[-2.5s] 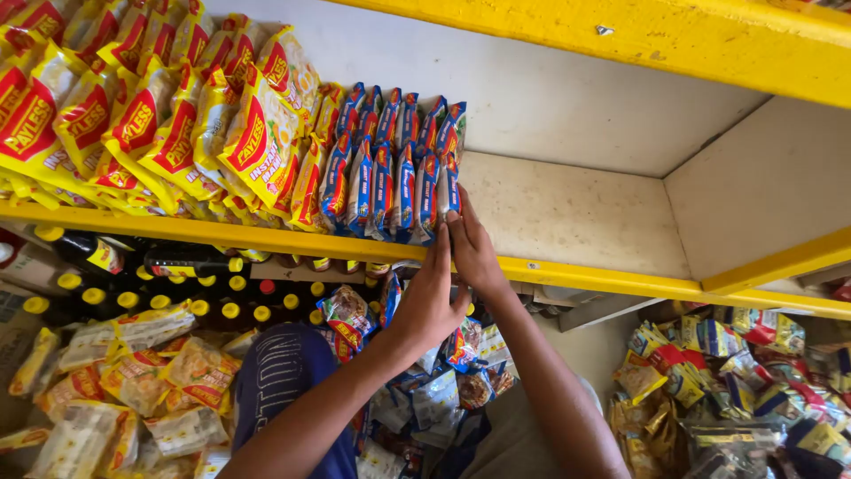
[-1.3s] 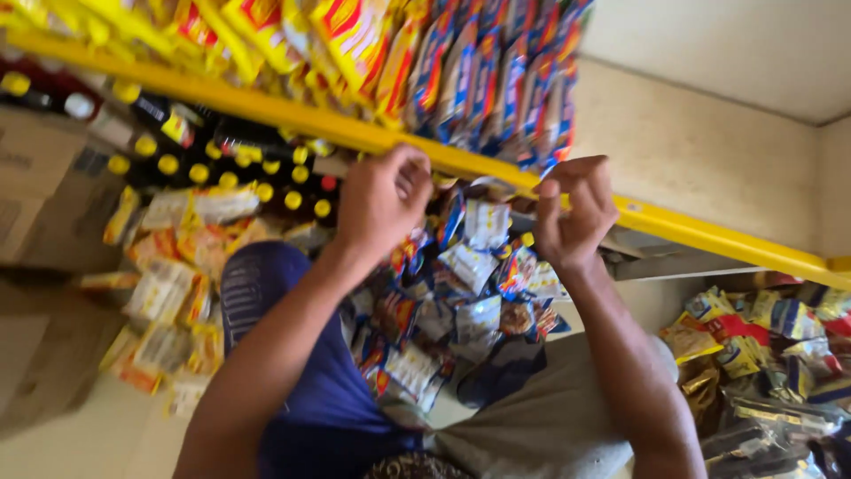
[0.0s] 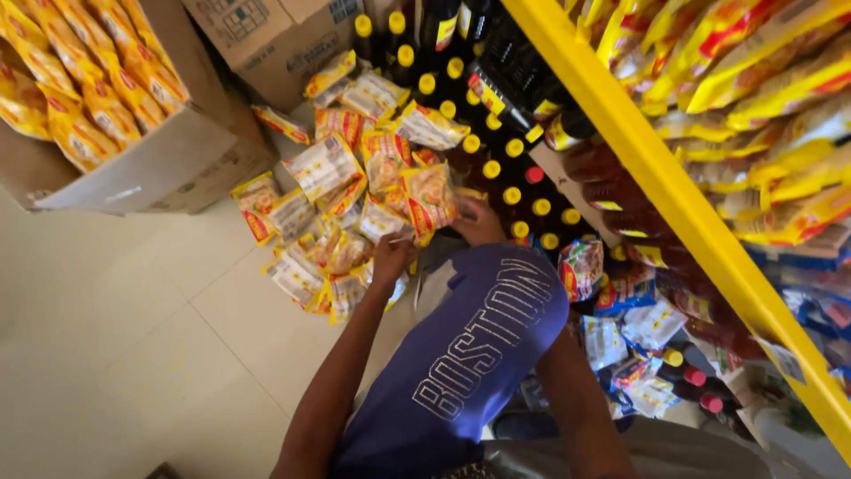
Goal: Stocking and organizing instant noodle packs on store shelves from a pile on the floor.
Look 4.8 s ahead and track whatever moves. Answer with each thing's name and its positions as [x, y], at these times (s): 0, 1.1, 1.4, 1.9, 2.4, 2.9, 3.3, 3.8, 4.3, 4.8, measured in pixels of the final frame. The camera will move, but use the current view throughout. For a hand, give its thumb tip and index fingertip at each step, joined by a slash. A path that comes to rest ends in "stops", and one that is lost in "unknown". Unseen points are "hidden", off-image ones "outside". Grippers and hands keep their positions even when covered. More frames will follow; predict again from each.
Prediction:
yellow instant noodle pack: [428, 200] [475, 206] [516, 222] [566, 210] [525, 197] [551, 200] [564, 250] [658, 301] outside outside
left hand: [407, 241]/[403, 234] [397, 379]/[378, 376] [401, 387]/[384, 382] [371, 367]/[360, 356] [344, 422]/[338, 404] [375, 329]/[373, 313] [385, 259]/[385, 237] [611, 341]/[588, 261] [830, 426]/outside outside
right hand: [450, 219]/[452, 198] [480, 227]/[486, 207] [519, 240]/[520, 227] [546, 237]/[550, 215] [514, 217]/[518, 197] [535, 211]/[546, 187] [559, 268]/[576, 218] [633, 324]/[687, 256] [764, 380]/outside outside

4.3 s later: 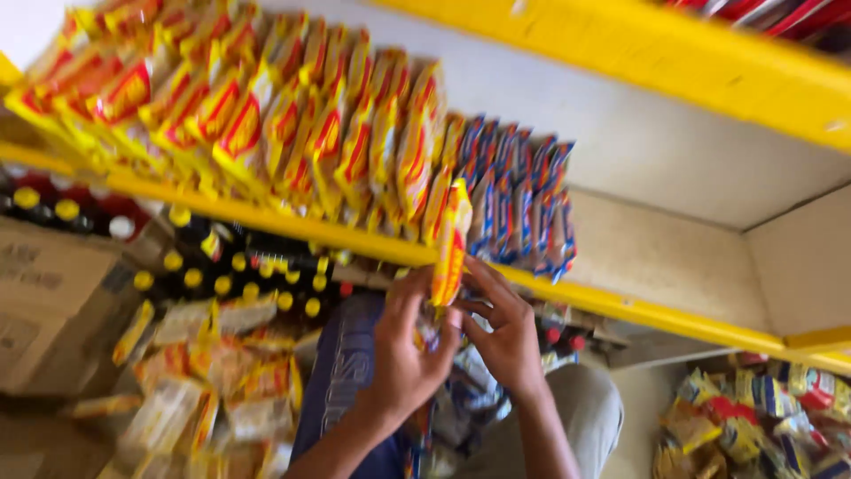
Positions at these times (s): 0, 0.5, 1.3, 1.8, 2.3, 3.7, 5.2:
yellow instant noodle pack: [452, 243] [480, 87] [467, 76] [444, 106] stops
yellow instant noodle pack: hidden hidden hidden hidden hidden outside [223, 404]
left hand: [456, 309]/[441, 270] [530, 142]/[488, 93] [513, 143]/[453, 103] [500, 269]/[464, 206] [308, 469]/[285, 451] outside outside
right hand: [457, 312]/[466, 258] [491, 135]/[496, 110] [474, 122]/[473, 108] [451, 210]/[453, 179] [279, 376]/[271, 353] [315, 468]/[303, 460] [256, 351]/[259, 354]

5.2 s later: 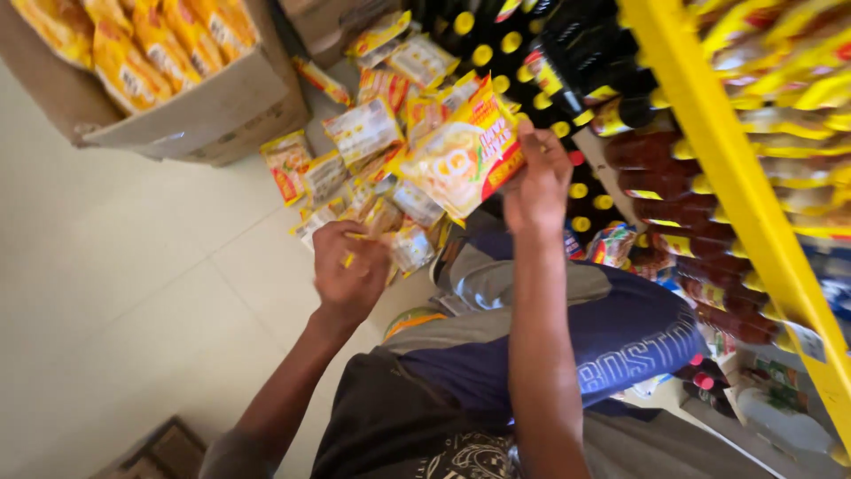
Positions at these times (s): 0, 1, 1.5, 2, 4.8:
yellow instant noodle pack: [459, 157] [581, 237] outside outside outside
left hand: [388, 240]/[381, 244] [532, 214]/[531, 202] [789, 417]/outside outside [623, 400]/[588, 395]
right hand: [524, 134]/[523, 140] [693, 307]/[769, 224] [752, 328]/outside outside [598, 235]/[616, 194]

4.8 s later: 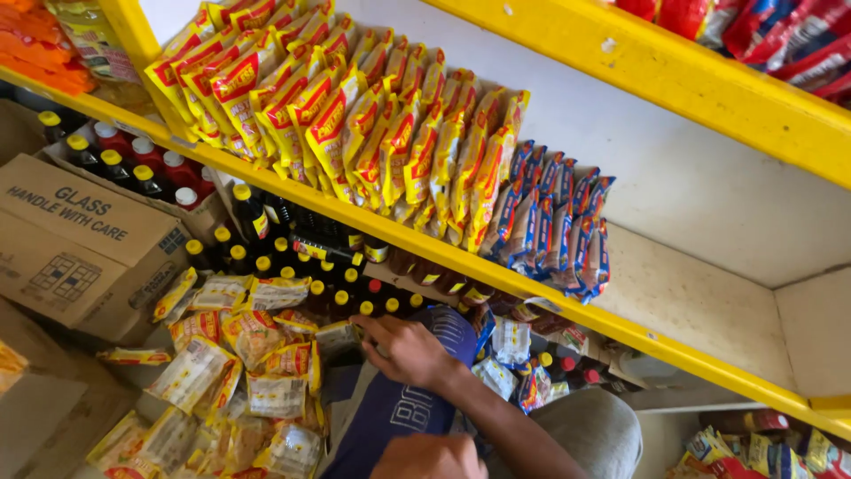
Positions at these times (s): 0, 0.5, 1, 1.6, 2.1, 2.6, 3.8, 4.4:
yellow instant noodle pack: hidden hidden outside [289, 433] [280, 427] [243, 430] [238, 427] [269, 388]
left hand: [471, 443]/[448, 461] [376, 462]/outside [366, 453]/outside [297, 462]/[276, 457] [298, 458]/[290, 449] [257, 467]/[248, 459] [225, 478]/[226, 472] [255, 463]/[246, 451]
right hand: [365, 344]/[355, 315] [362, 376]/[353, 350] [316, 378]/[306, 361] [324, 408]/[317, 396] [309, 427]/[290, 400] [275, 404]/[275, 409] [251, 397]/[253, 392] [271, 395]/[266, 369]

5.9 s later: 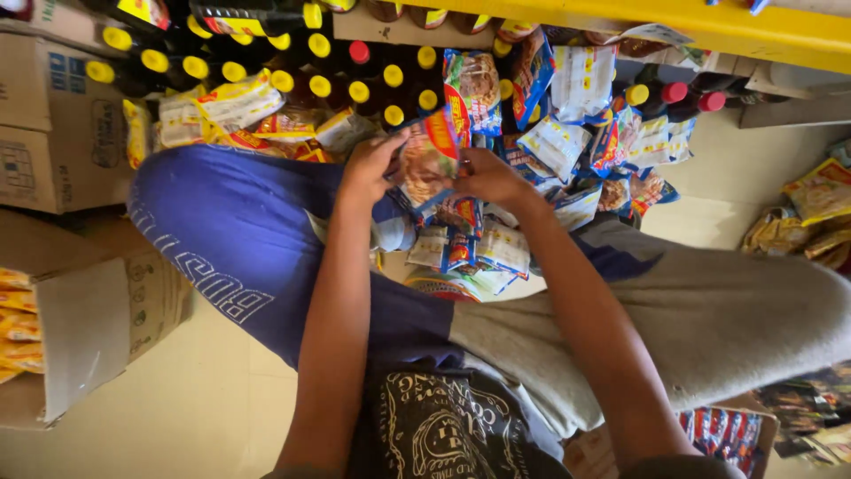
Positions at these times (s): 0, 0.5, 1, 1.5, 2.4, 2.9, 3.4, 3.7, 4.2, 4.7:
blue instant noodle pack: [428, 162] [460, 159] [449, 263] hidden hidden hidden hidden hidden hidden hidden
left hand: [402, 136]/[396, 145] [407, 129]/[400, 129] [433, 215]/[422, 167] unknown
right hand: [443, 185]/[442, 174] [488, 187]/[497, 169] [539, 187]/[627, 97] unknown

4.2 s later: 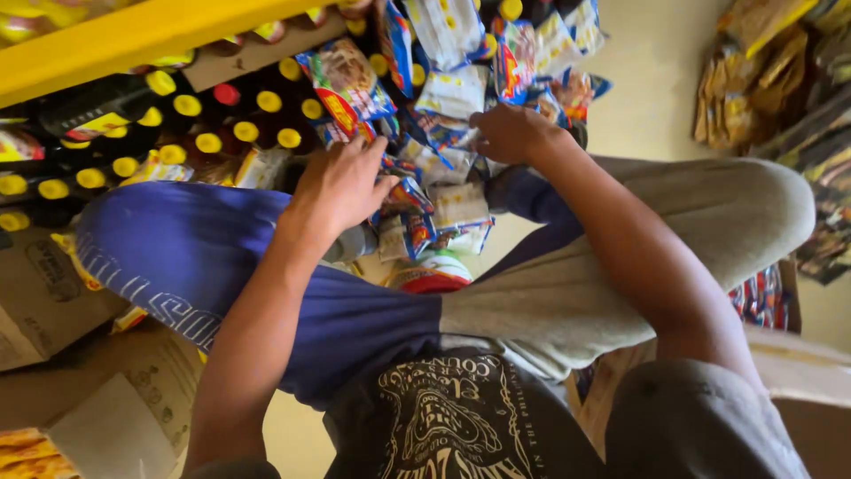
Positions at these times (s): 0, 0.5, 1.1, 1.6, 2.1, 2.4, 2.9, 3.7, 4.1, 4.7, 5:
blue instant noodle pack: hidden [422, 166] [390, 176] [420, 147] [438, 71] [436, 74] [419, 90] [433, 102] outside outside outside
left hand: [395, 180]/[378, 145] [398, 172]/[383, 150] [403, 153]/[376, 156] [406, 144]/[391, 143] [383, 80]/[395, 68] [394, 116]/[394, 74] [358, 89]/[343, 82] [375, 162]/[359, 92] [333, 88]/[275, 39] outside outside
right hand: [476, 152]/[474, 127] [446, 187]/[427, 163] [406, 220]/[399, 179] [438, 158]/[424, 97] [444, 110]/[466, 54] [471, 88]/[480, 65] [464, 120]/[457, 99] [498, 119]/[478, 66] outside outside outside

